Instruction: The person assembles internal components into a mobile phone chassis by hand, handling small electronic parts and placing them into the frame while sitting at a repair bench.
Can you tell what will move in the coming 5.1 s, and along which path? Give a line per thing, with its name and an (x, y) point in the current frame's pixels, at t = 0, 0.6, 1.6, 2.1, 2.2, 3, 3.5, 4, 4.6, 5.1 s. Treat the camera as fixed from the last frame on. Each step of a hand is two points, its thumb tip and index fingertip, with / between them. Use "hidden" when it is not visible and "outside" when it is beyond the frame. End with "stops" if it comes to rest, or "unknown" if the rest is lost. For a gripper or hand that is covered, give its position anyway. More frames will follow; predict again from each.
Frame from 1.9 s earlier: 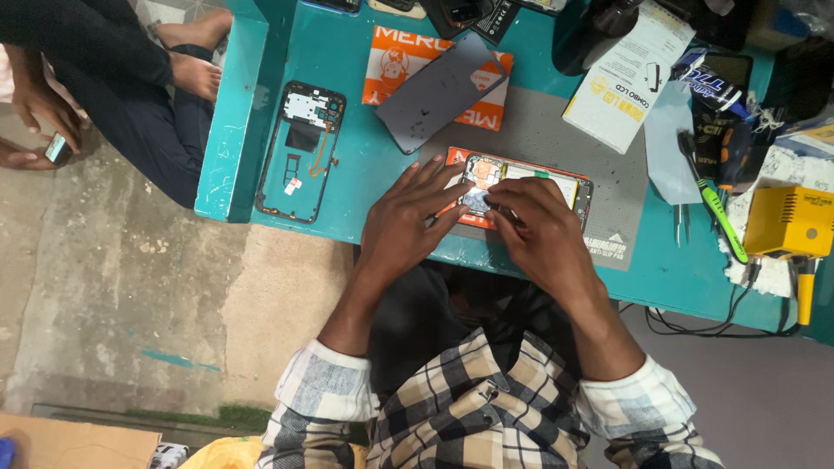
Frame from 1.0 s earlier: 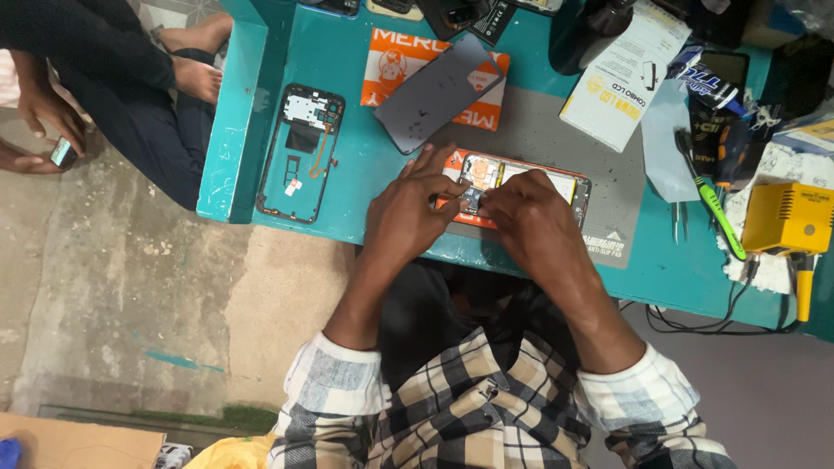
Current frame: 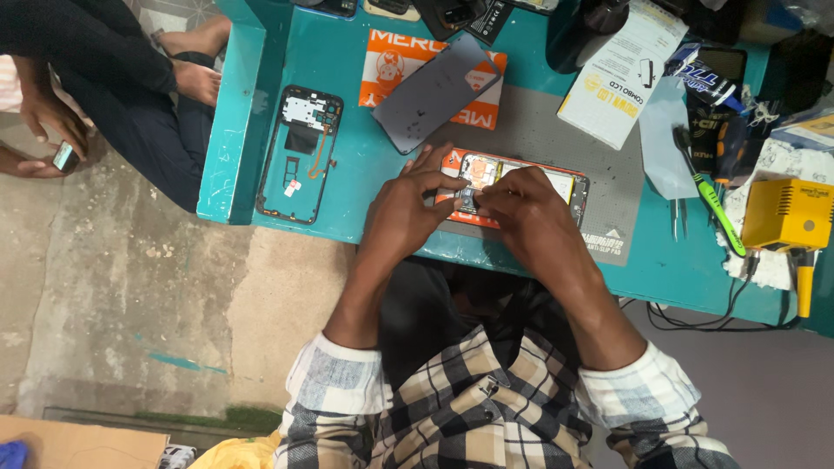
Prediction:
left hand: (459, 202)/(463, 183) (458, 207)/(463, 187) (474, 204)/(462, 173) (475, 201)/(464, 183) (475, 203)/(463, 186) (473, 203)/(463, 192) (348, 164)/(348, 157) (310, 207)/(270, 176) (310, 230)/(301, 217) (318, 219)/(312, 214)
right hand: (493, 220)/(478, 196) (496, 218)/(486, 198) (557, 230)/(553, 217) (561, 238)/(559, 222) (564, 235)/(578, 208) (545, 252)/(591, 166) (542, 251)/(587, 163) stops

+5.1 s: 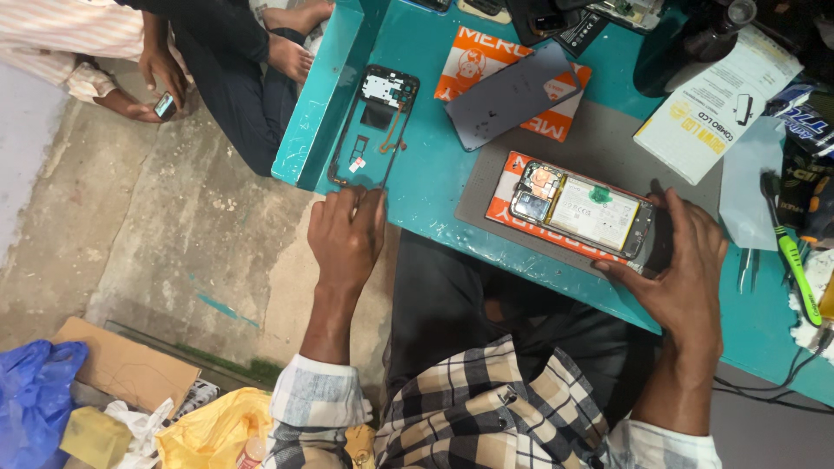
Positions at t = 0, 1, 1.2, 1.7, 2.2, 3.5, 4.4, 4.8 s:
black phone mid-frame: (374, 130) (422, 120) (455, 130) (624, 209) (659, 240) (715, 249) (668, 230) (633, 218)
left hand: (383, 195)/(378, 189) (418, 201)/(411, 197) (442, 214)/(436, 210) (549, 309)/(559, 295) (579, 343)/(596, 321) (519, 219)/(543, 165) (521, 223)/(542, 154) (518, 228)/(544, 160)
right hand: (595, 275)/(670, 190) (599, 274)/(675, 191) (612, 271)/(695, 192) (611, 302)/(610, 208) (634, 324)/(614, 233) (683, 331)/(662, 237) (629, 306)/(696, 238) (624, 285)/(685, 225)

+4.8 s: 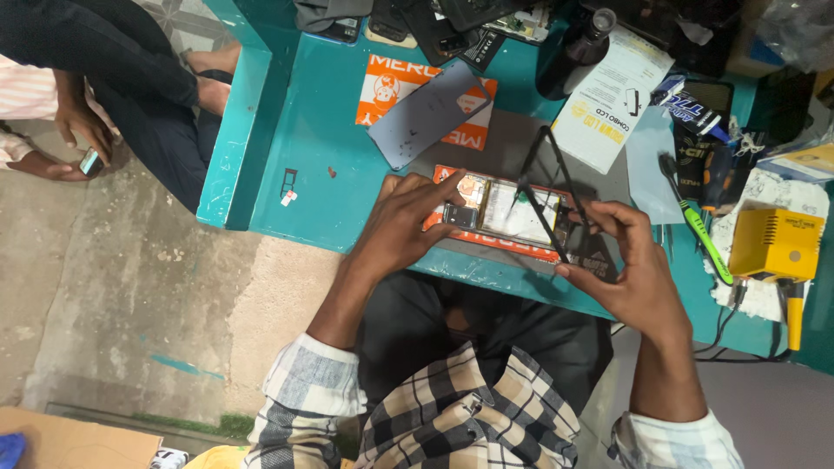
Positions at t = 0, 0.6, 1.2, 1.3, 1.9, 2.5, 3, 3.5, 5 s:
black phone mid-frame: (554, 208) (601, 211) (575, 210) (560, 211) (523, 213) (511, 226) (491, 240) (482, 254) (481, 255)
left hand: (456, 236)/(464, 169) (456, 234)/(469, 175) (512, 245)/(518, 192) (515, 251)/(521, 195) (478, 226)/(488, 209) (472, 230)/(475, 201) (433, 229)/(460, 213) (444, 212)/(446, 210) (451, 213)/(448, 210)
right hand: (560, 271)/(598, 207) (583, 275)/(629, 215) (555, 275)/(605, 218) (548, 276)/(595, 220) (526, 279)/(578, 222) (491, 294)/(555, 245) (479, 299)/(540, 251) (471, 302)/(522, 265) (473, 303)/(525, 273)

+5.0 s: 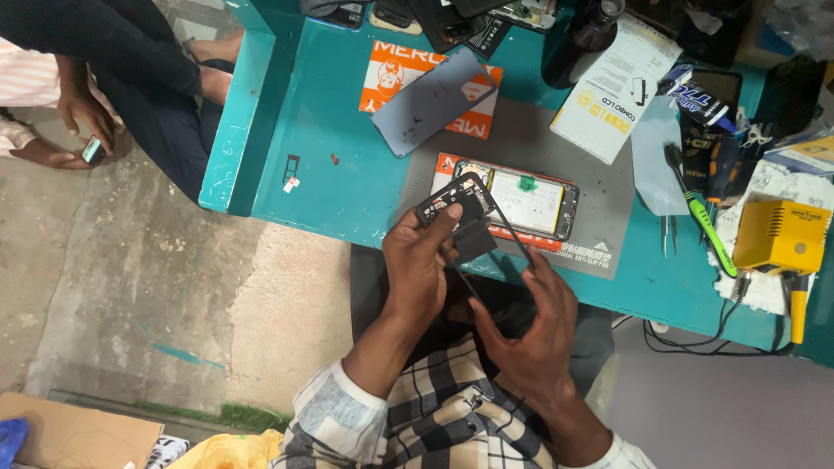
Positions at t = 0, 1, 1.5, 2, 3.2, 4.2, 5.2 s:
black phone mid-frame: (485, 253) (502, 268) (504, 265) (506, 274) (517, 269) (532, 208) (513, 192)
left hand: (454, 210)/(452, 207) (488, 231)/(486, 219) (494, 232)/(491, 225) (503, 243)/(496, 231) (479, 218)/(500, 221) (469, 197)/(484, 185) (465, 176)/(449, 187)
right hand: (476, 301)/(529, 273) (534, 232)/(528, 222) (537, 233)/(534, 226) (525, 245)/(527, 236) (534, 230)/(532, 219) (488, 246)/(508, 172) (474, 235)/(480, 166)

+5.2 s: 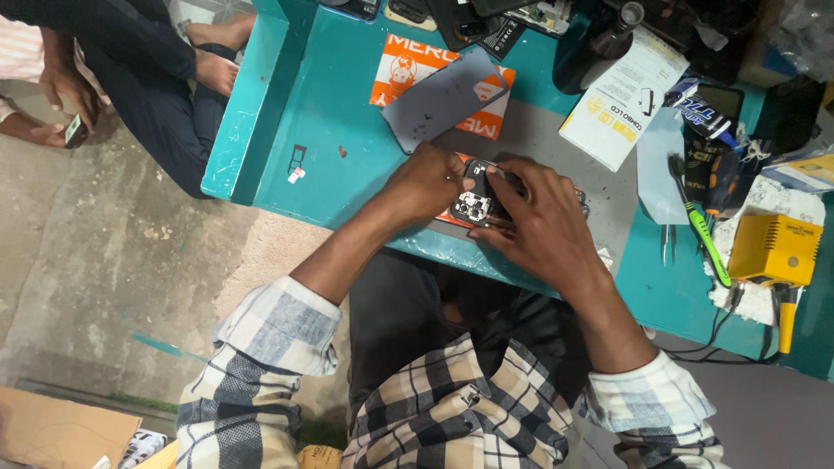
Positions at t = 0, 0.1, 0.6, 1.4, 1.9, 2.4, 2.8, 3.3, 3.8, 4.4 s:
black phone mid-frame: (517, 202) (518, 202) (525, 192) (534, 160) (524, 192) (528, 186) (525, 201) (520, 203) stops
small black rectangular phone part: hidden hidden hidden (548, 222) (631, 226) stops
left hand: (470, 183)/(453, 192) (472, 182)/(454, 192) (473, 168)/(469, 178) (464, 145)/(465, 152) (471, 170)/(469, 179) (472, 165)/(472, 171) (476, 178)/(469, 185) (471, 190)/(457, 183) (471, 187)/(457, 167) (473, 187)/(466, 164)
right hand: (477, 241)/(490, 174) (477, 241)/(491, 174) (490, 242)/(522, 201) (536, 240)/(558, 214) (618, 243)/(645, 229) (628, 236)/(660, 215) (505, 242)/(512, 183) (499, 241)/(501, 193) stops

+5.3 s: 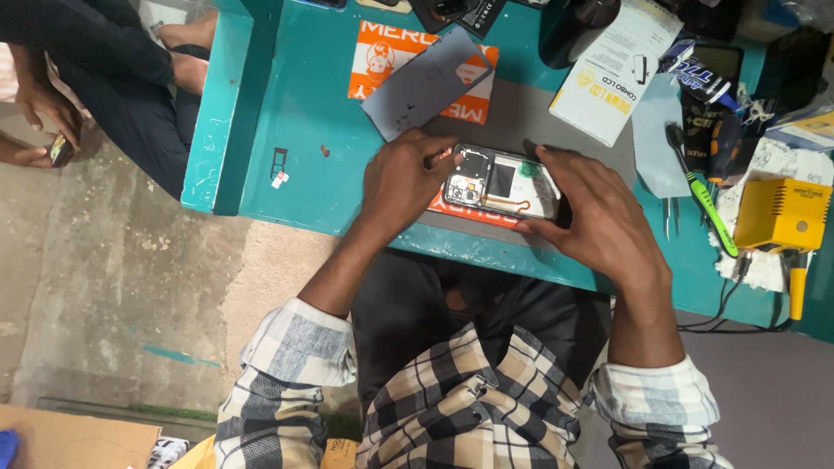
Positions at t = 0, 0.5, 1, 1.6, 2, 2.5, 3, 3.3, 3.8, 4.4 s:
black phone mid-frame: (507, 185) (506, 185) (515, 182) (516, 186) (519, 184) (517, 193) (519, 208) (516, 220) (504, 234) (518, 252)
opened phone with exposed battery: (507, 186) (507, 186) (516, 183) (517, 186) (520, 184) (519, 192) (522, 205) (518, 216) (507, 223) (522, 230)
left hand: (458, 158)/(453, 141) (458, 160)/(459, 138) (473, 220)/(461, 140) (464, 213)/(468, 145) (469, 215)/(473, 144) (481, 174)/(479, 161) (479, 196)/(478, 179) (475, 216)/(474, 198) (475, 239)/(477, 222) (491, 255)/(489, 239)
right hand: (528, 231)/(544, 148) (532, 232)/(543, 159) (533, 230)/(547, 155) (552, 233)/(571, 155) (556, 236)/(571, 159) (547, 235)/(568, 170) (574, 204)/(578, 190) (571, 220)/(577, 211) (528, 240)/(547, 226) (531, 258)/(553, 249)

